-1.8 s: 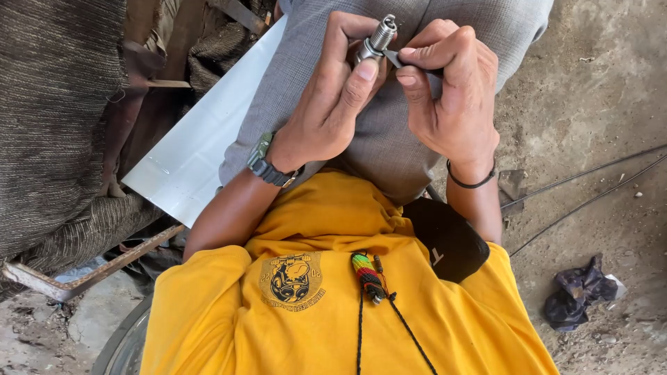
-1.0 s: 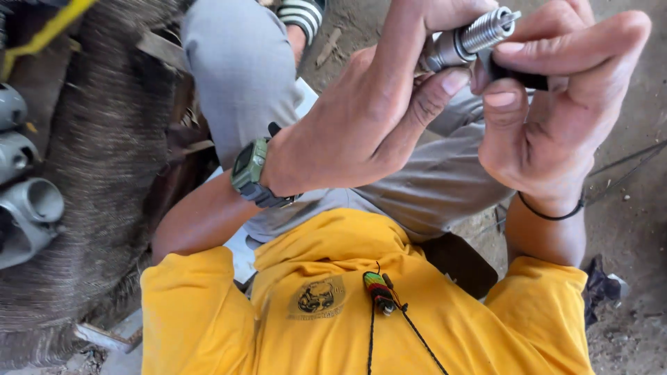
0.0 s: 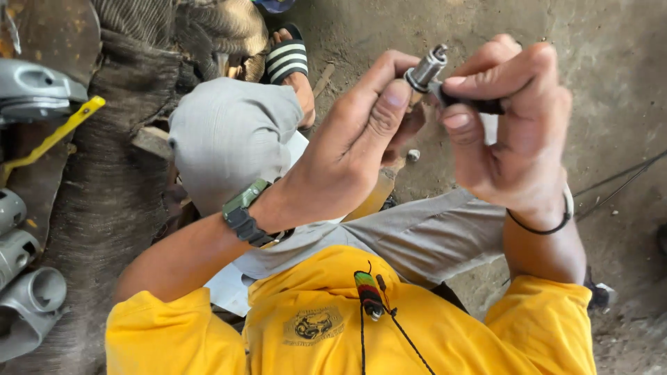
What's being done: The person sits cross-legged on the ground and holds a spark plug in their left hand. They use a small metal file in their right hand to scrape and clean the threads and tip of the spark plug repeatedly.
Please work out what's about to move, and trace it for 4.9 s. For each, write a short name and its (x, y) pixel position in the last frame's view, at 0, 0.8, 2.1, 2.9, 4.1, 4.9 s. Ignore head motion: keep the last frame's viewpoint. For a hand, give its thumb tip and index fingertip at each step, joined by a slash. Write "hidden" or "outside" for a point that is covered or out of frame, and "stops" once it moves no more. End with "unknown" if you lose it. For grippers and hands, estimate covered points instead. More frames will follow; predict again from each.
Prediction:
metal spark plug: (423, 73) (400, 104) (404, 122) (402, 122) (405, 126) (404, 127)
small flat metal file: (467, 101) (426, 121) (453, 124) (451, 131) (462, 132) (456, 132)
left hand: (407, 91)/(433, 100) (399, 118)/(394, 142) (409, 139)/(413, 143) (410, 143)/(410, 134) (409, 144)/(419, 142) (403, 150)/(414, 124)
right hand: (454, 109)/(465, 87) (431, 125)/(439, 116) (455, 126)/(469, 113) (438, 130)/(461, 128) (452, 129)/(478, 129) (437, 129)/(458, 126)

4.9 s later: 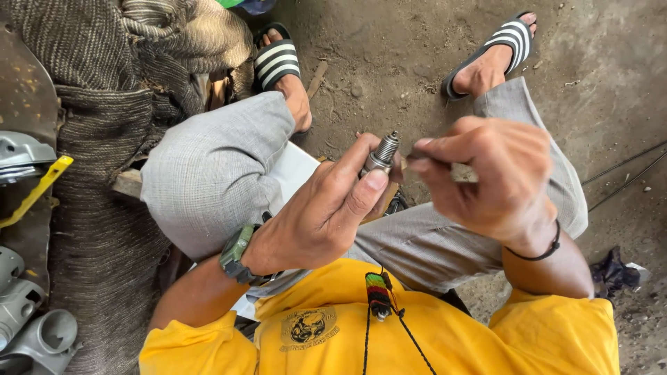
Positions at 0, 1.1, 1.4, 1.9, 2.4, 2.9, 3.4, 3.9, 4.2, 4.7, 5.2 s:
small flat metal file: (428, 158) (428, 159) (437, 164) (420, 163) (446, 157) (415, 169) (421, 170) (445, 156) (429, 171) (446, 155) (424, 165)
left hand: (380, 178)/(392, 152) (384, 175)/(387, 178) (384, 175)/(384, 184) (383, 179)/(388, 179) (391, 181)/(393, 169) (389, 181)/(391, 164) (390, 179)/(397, 169) (378, 172)/(403, 174) (378, 177)/(405, 169) (380, 177)/(400, 175) (386, 178)/(409, 167)
right hand: (411, 156)/(431, 152) (409, 157)/(432, 157) (413, 164)/(438, 156) (407, 167)/(430, 160) (420, 152)/(445, 148) (402, 171)/(426, 166) (402, 170)/(425, 166) (421, 157)/(446, 151) (411, 174)/(439, 166) (424, 159)/(445, 148) (406, 163)/(431, 160)

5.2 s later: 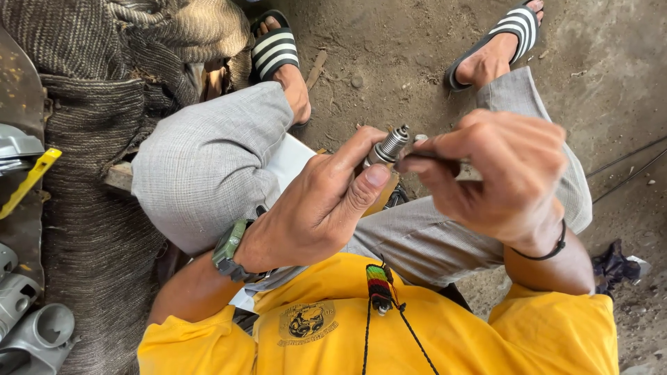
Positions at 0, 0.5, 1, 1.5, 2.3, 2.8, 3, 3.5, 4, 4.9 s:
metal spark plug: (387, 150) (386, 150) (386, 149) (383, 147) (379, 147) stops
small flat metal file: (425, 156) (423, 161) (445, 153) (416, 162) (430, 146) (410, 157) (409, 154) (438, 150) (451, 155) (433, 167)
left hand: (386, 170)/(410, 158) (389, 171)/(397, 161) (386, 168)/(401, 170) (383, 167)/(386, 168) (381, 167)/(393, 169) (380, 166)/(390, 159) (379, 165)/(381, 160) (380, 167)/(389, 165) stops
right hand: (407, 155)/(433, 151) (401, 162)/(430, 160) (423, 152)/(449, 149) (400, 165)/(430, 163) (408, 152)/(438, 145) (423, 163)/(404, 135) (409, 159)/(419, 142) (418, 152)/(438, 142) (425, 150)/(452, 150) (405, 170)/(437, 163)

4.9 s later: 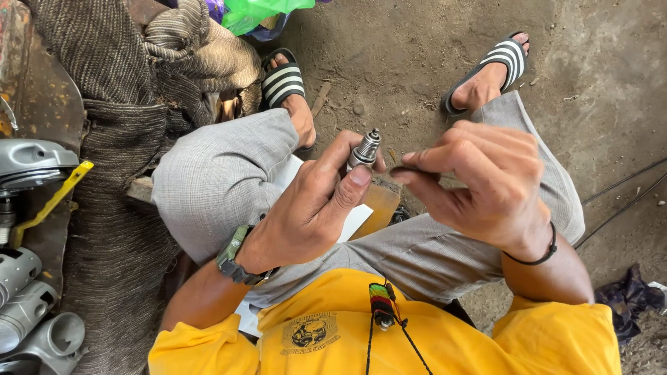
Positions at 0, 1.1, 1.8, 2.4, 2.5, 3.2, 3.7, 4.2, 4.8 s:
metal spark plug: (364, 151) (363, 154) (367, 184) (382, 264) (388, 276) (380, 260) (406, 249) (404, 241) (408, 240)
small flat metal file: (415, 170) (420, 167) (415, 195) (443, 253) (425, 261) (427, 265) (439, 257) (433, 261) (434, 261)
left hand: (367, 169)/(381, 168) (365, 173)/(379, 170) (365, 210)/(382, 200) (389, 292)/(389, 261) (396, 307)/(399, 262) (389, 282)/(384, 248) (417, 257)/(416, 236) (412, 249)/(395, 235) (412, 247)/(401, 234)
right hand: (389, 172)/(418, 166) (392, 175)/(419, 163) (396, 202)/(423, 195) (427, 259)/(439, 244) (413, 274)/(427, 253) (431, 275)/(421, 249) (437, 275)/(449, 256) (420, 261)/(435, 257) (423, 263)/(438, 260)

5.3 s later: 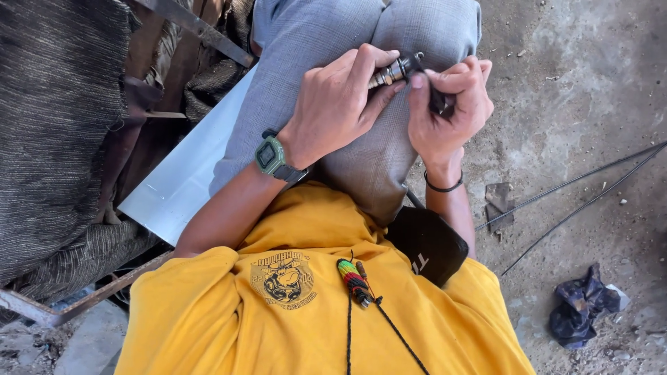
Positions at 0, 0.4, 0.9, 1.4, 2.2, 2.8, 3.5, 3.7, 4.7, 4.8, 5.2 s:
small flat metal file: (429, 85) (431, 86) (424, 88) (433, 82) (439, 79) (433, 81) (429, 82) (431, 80) (443, 81) (445, 74) (442, 72)
right hand: (420, 73)/(431, 90) (425, 72)/(433, 87) (414, 82)/(427, 94) (426, 71)/(437, 88) (431, 74)/(439, 86) (426, 73)/(435, 89) (424, 75)/(433, 85) (425, 73)/(436, 83) (436, 69)/(442, 82) (444, 72)/(448, 82) (440, 65)/(444, 79)

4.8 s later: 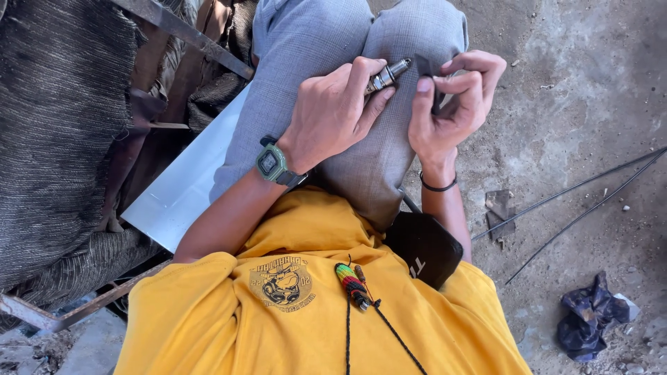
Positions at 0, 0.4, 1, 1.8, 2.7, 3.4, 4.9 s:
small flat metal file: (430, 79) (429, 77) (428, 79) (420, 87) (423, 85) (421, 85) (428, 81)
right hand: (429, 76)/(434, 87) (426, 71)/(431, 84) (424, 75)/(430, 84) (413, 81)/(421, 86) (418, 77)/(427, 85) (416, 81)/(424, 87) (423, 74)/(428, 81)

